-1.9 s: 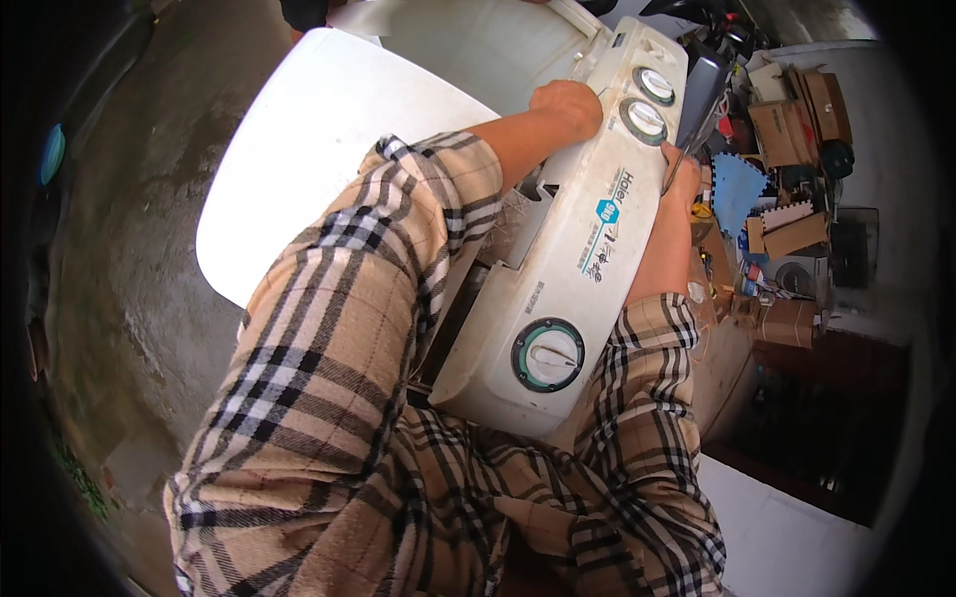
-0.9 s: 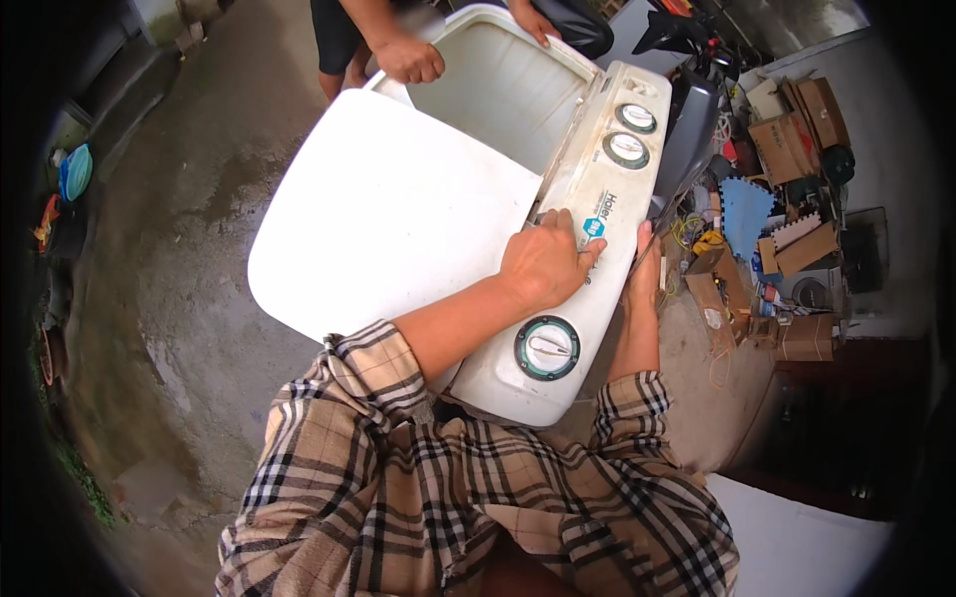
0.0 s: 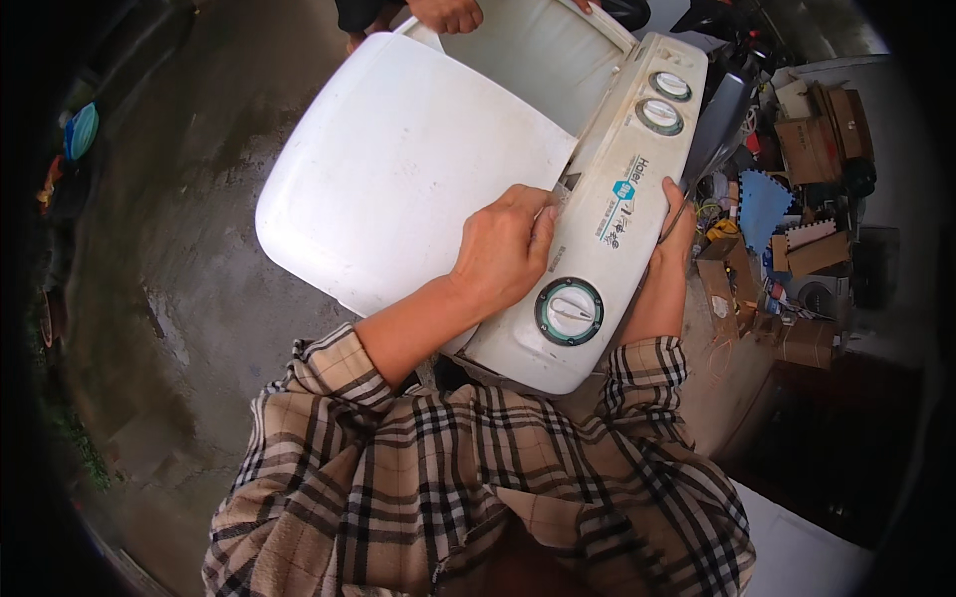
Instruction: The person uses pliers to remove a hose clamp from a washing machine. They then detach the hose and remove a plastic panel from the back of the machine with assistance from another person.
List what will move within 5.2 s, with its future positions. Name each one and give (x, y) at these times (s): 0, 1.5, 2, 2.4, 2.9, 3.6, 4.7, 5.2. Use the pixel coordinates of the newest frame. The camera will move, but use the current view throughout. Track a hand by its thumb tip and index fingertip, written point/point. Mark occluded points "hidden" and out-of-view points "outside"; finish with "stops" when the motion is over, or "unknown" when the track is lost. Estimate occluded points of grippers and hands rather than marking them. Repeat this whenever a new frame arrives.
cream washing machine control panel: (609, 209) (609, 188) (614, 193) (615, 219) (630, 228) (626, 229) (491, 115) (491, 115)
metal scissors: (690, 194) (700, 158) (713, 166) (698, 197) (722, 186) (696, 199) (569, 325) (676, 314)
left hand: (544, 211)/(544, 209) (536, 360)/(486, 305) (542, 365)/(500, 319) (534, 399)/(512, 347) (539, 404)/(535, 368) (533, 371)/(524, 361) (563, 342)/(567, 337) (622, 273)/(619, 268)
right hand: (665, 179)/(656, 178) (666, 146)/(656, 142) (668, 165)/(662, 161) (670, 187)/(679, 193) (688, 193)/(699, 200) (673, 193)/(677, 199) (568, 347)/(573, 339) (672, 308)/(676, 306)

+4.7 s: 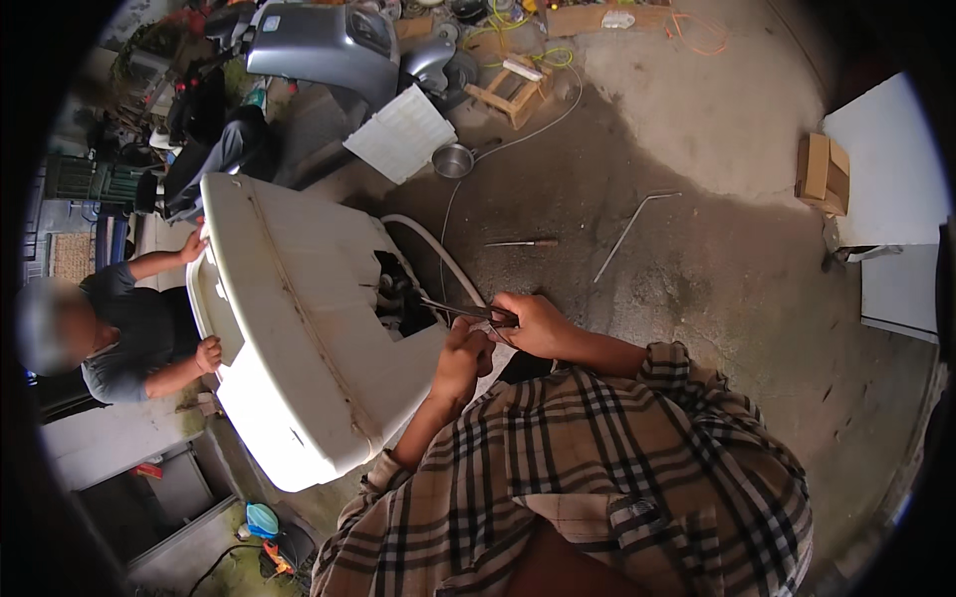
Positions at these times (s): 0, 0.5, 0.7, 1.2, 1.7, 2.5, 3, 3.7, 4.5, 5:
cream washing machine control panel: (246, 336) (246, 336) (246, 336) (246, 336) (246, 336) (246, 336) (257, 320) (244, 306) (243, 306) (274, 329)
metal scissors: (475, 313) (585, 122) outside (625, 53) hidden hidden hidden hidden hidden hidden
left hand: (485, 335)/(489, 320) (471, 192)/(469, 189) (460, 215)/(463, 218) (555, 158)/(556, 170) (547, 217)/(547, 229) (360, 287)/(346, 307) (291, 313)/(246, 347) (280, 321)/(269, 350) (287, 316)/(265, 349) (295, 311)/(259, 350)
right hand: (495, 331)/(497, 313) (573, 125)/(577, 115) (610, 8)/(614, 8) (628, 41)/(628, 36) outside (411, 119)/(407, 120) (209, 182)/(203, 186) (206, 182)/(216, 191) (199, 189)/(210, 193) (180, 228)/(188, 213)

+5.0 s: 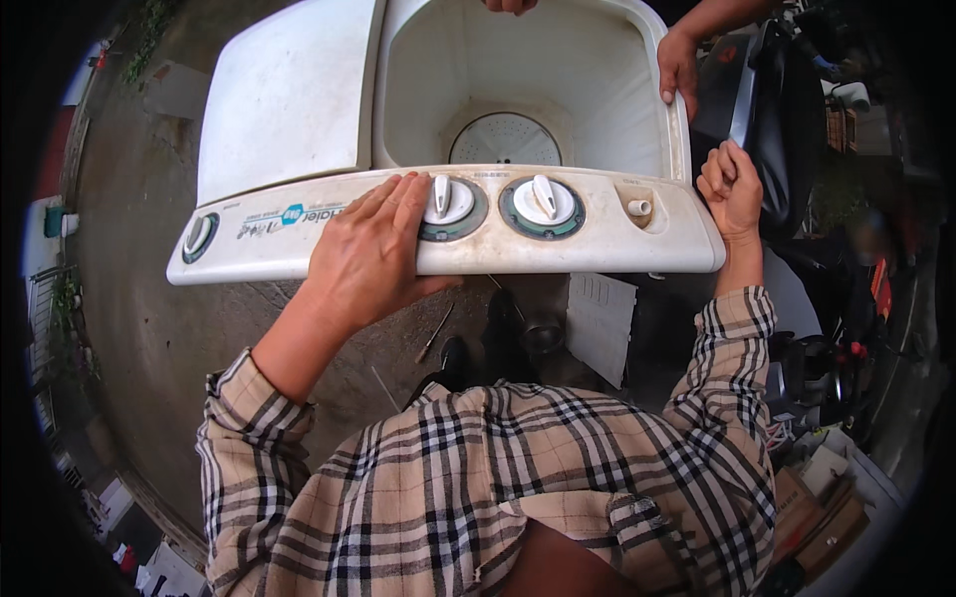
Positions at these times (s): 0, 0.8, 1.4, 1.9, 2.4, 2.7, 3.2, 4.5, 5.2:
cream washing machine control panel: (433, 227) (395, 175) (411, 90) (533, 140) (507, 172) (500, 161) (478, 105) outside outside
left hand: (441, 272)/(423, 170) (383, 125)/(353, 97) (393, 78)/(361, 43) (224, 123)/(204, 124) (206, 165)/(217, 152) (209, 140)/(188, 111) (320, 57)/(308, 42) (571, 453)/(577, 467) (438, 341)/(432, 339)
right hand: (731, 139)/(734, 174) (430, 60)/(461, 119) outside/(521, 23) (811, 237)/(801, 218) (823, 215)/(812, 170) (872, 225)/(875, 186) (752, 132)/(771, 123) (490, 448)/(492, 449) (536, 425)/(534, 424)

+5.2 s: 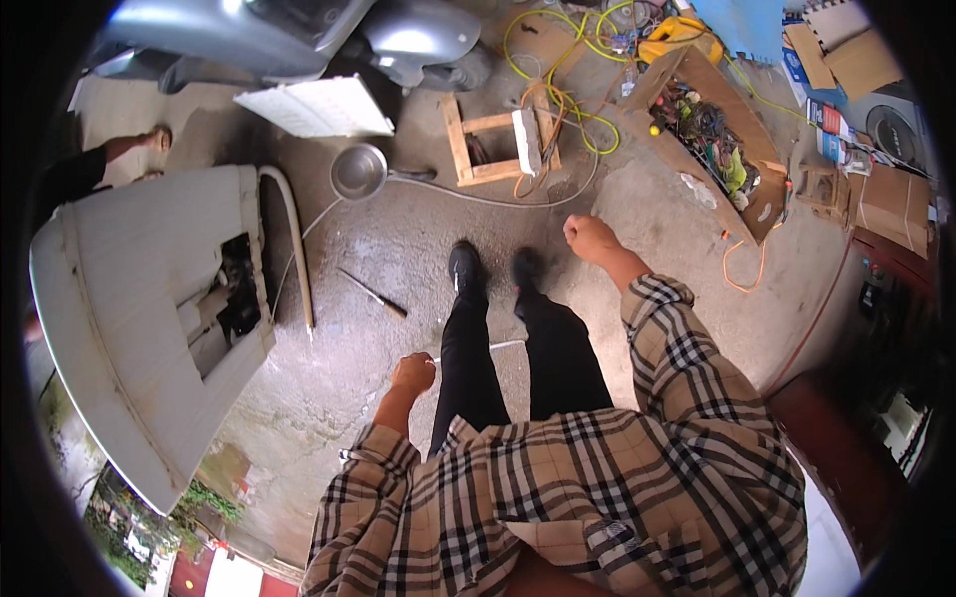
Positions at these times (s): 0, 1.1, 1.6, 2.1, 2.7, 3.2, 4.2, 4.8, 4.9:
white power strip: (526, 142) (482, 138) (466, 160) (466, 158) stops
grey power cord with plug: (575, 119) (530, 110) (521, 112) (524, 121) (486, 187) (494, 168) stops
left hand: (429, 362)/(430, 362) (473, 134)/(482, 140) (480, 161)/(452, 164) (469, 171)/(459, 185) (502, 201)/(507, 204) (527, 234)/(526, 240) (540, 299)/(539, 307) stops
right hand: (571, 235)/(569, 236) (556, 127)/(559, 127) (542, 121)/(541, 126) (555, 158)/(558, 169) (514, 190)/(517, 185) (503, 171)/(502, 162) (513, 165)/(501, 159) stops

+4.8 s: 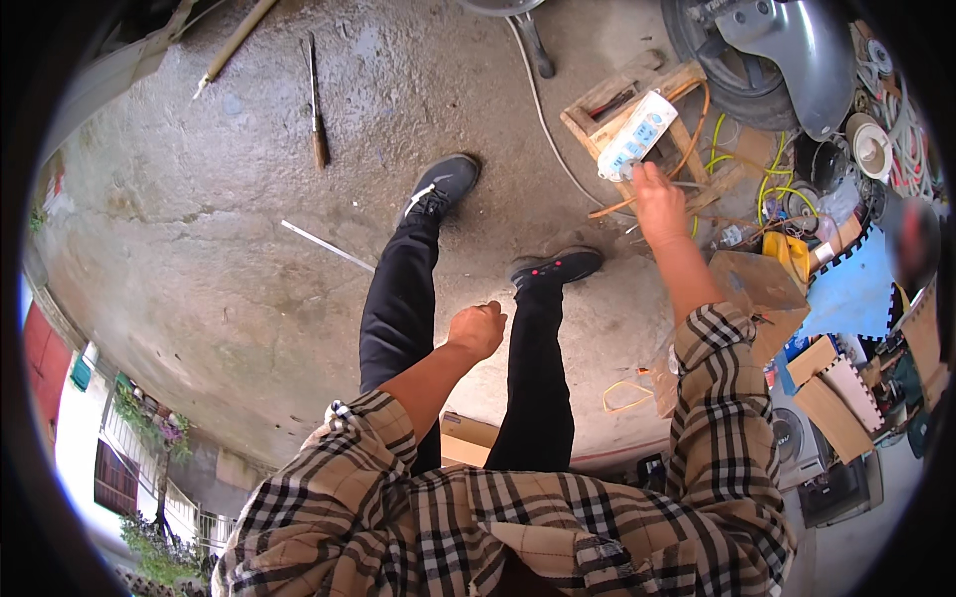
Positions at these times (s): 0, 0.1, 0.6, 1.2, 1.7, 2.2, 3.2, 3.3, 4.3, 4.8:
left hand: (504, 316)/(493, 317) (505, 316)/(494, 317) (519, 295)/(507, 291) (288, 521)/(362, 482) unknown
right hand: (640, 185)/(640, 176) (638, 183)/(637, 176) (600, 171)/(618, 148) (421, 313)/(442, 283) outside (348, 460)/(359, 446) (294, 344)/(328, 351) (295, 345)/(329, 351) (298, 342)/(330, 347) (304, 335)/(334, 340)

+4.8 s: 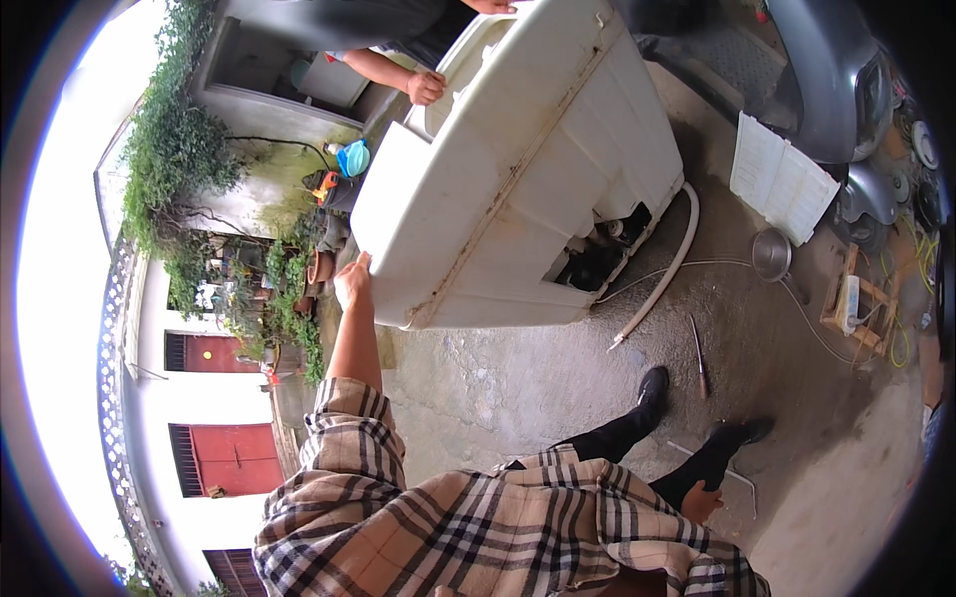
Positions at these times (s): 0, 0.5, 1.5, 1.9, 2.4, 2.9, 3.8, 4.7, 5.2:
white timer knob with green ring: (360, 261) (353, 255) (341, 244) (345, 245) (348, 247) (345, 249) (335, 248) hidden hidden
left hand: (367, 251)/(362, 264) (373, 239)/(336, 228) (353, 242)/(354, 248) (361, 240)/(363, 249) (355, 244)/(350, 256) (358, 244)/(357, 252) (349, 243)/(347, 253) (619, 448)/(616, 436) (654, 351)/(653, 352)
right hand: (704, 482)/(719, 491) (704, 481)/(721, 489) (693, 485)/(709, 494) (694, 485)/(709, 494) (698, 485)/(714, 493) (696, 487)/(712, 497) (694, 492)/(709, 502) (747, 418)/(754, 412) (676, 301)/(680, 302)

